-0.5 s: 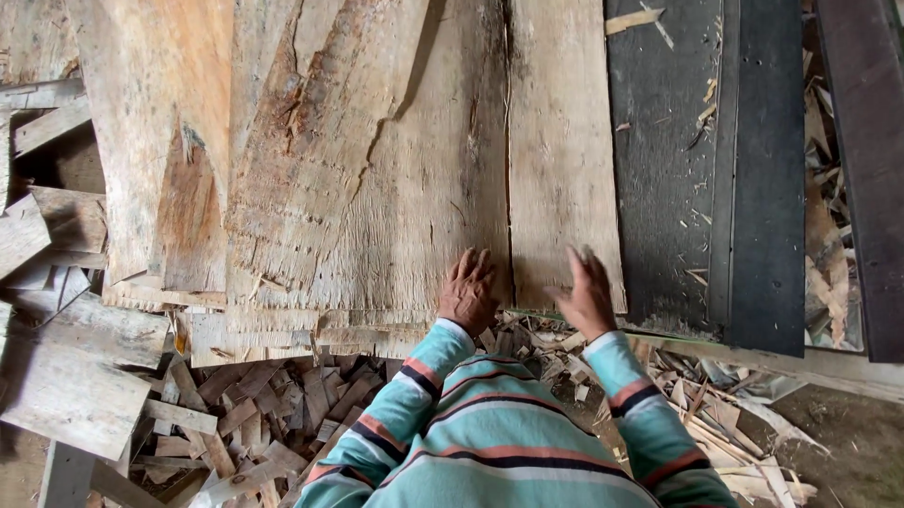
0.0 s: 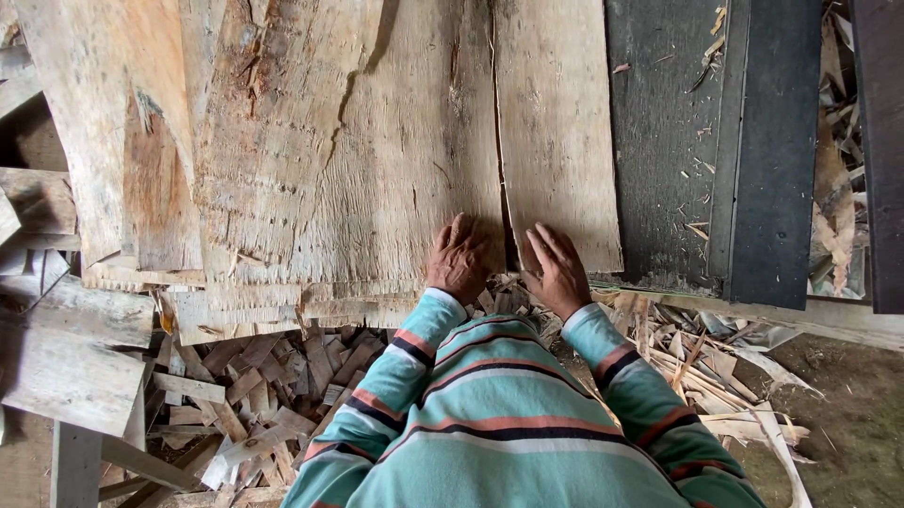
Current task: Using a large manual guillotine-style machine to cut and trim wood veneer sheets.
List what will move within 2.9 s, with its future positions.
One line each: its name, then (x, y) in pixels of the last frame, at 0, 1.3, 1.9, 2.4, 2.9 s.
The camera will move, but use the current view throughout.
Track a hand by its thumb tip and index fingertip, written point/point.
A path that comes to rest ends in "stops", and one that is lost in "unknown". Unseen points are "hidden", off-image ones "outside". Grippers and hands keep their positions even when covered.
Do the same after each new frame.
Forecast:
long narrow pale wood veneer strip: (557, 130) (674, 100) (665, 109) (729, 66) (729, 129)
left hand: (488, 266)/(491, 234) (583, 235)/(570, 194) (583, 216)/(565, 176) (595, 213)/(575, 173) (596, 206)/(585, 173)
right hand: (522, 270)/(532, 228) (703, 256)/(701, 249) (715, 203)/(703, 199) (731, 233)/(723, 229) (746, 306)/(739, 291)

